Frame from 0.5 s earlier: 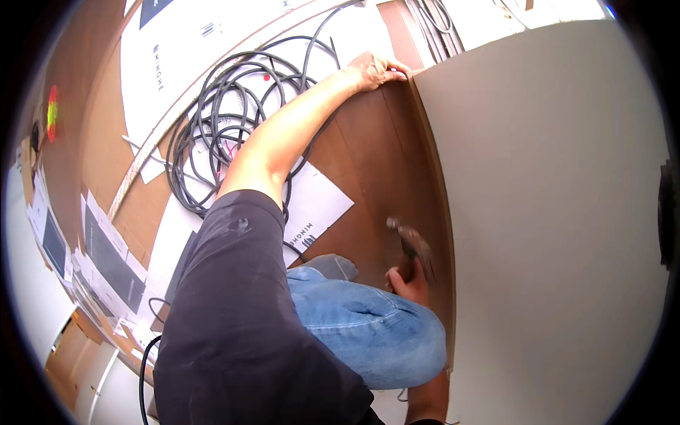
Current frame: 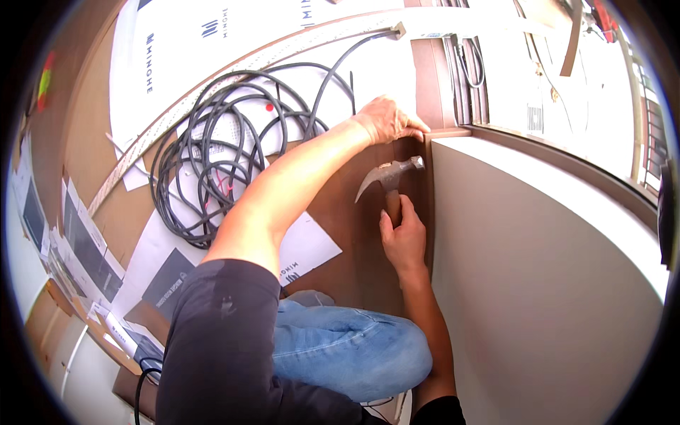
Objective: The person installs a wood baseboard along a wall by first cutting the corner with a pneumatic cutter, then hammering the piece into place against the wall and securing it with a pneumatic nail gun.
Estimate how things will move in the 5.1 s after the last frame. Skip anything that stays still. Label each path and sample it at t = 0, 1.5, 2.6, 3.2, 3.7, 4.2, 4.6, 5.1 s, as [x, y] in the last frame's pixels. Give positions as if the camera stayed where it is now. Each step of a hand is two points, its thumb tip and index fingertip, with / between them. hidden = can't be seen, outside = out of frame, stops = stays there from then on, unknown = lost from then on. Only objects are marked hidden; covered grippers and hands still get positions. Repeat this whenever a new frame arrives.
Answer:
claw hammer with wooden handle: [392, 195] [389, 176] [389, 175] [370, 267] [357, 279] [354, 283] stops
left hand: [421, 136]/[424, 128] [418, 131]/[423, 127] [418, 130]/[423, 127] [422, 127]/[425, 122] [410, 123]/[407, 107] [414, 134]/[412, 117] [412, 126]/[410, 111] [406, 114]/[403, 98]
right hand: [385, 213]/[397, 197] [384, 191]/[394, 175] [384, 190]/[394, 174] [370, 285]/[383, 273] [359, 306]/[372, 302] [409, 319]/[407, 313] [409, 325]/[406, 317] [377, 306]/[385, 303]

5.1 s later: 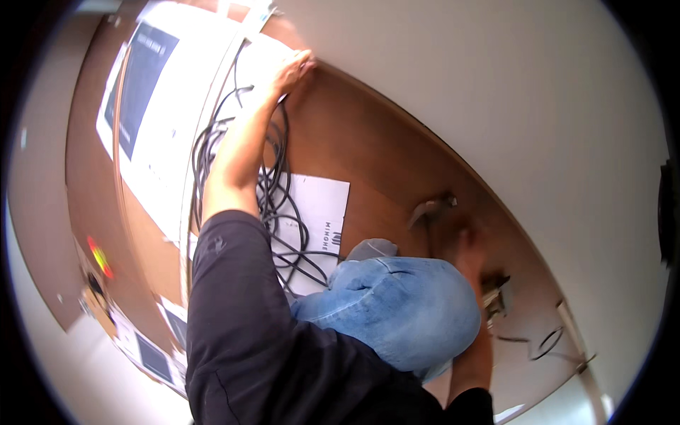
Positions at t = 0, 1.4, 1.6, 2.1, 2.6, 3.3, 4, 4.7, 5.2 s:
claw hammer with wooden handle: [435, 225] [349, 104] [348, 103] [372, 155] [442, 279] [475, 313] [469, 288] [501, 418] [509, 389]
yellow and grey pneumatic nail gun: [496, 296] [496, 296] [496, 296] [496, 296] [496, 296] [496, 296] [494, 314] outside [529, 397]
left hand: [314, 63]/[306, 58] [336, 62]/[338, 55] [335, 62]/[337, 55] [327, 64]/[327, 56] [321, 65]/[317, 61] [332, 141]/[337, 136] [343, 236]/[360, 204] [493, 360]/[499, 347] [511, 314]/[526, 293]
right hand: [463, 232]/[473, 227] [340, 117]/[343, 99] [337, 116]/[342, 96] [359, 167]/[368, 146] [442, 295]/[457, 283] [473, 326]/[482, 321] [473, 316]/[480, 310] outside [514, 398]/[517, 399]

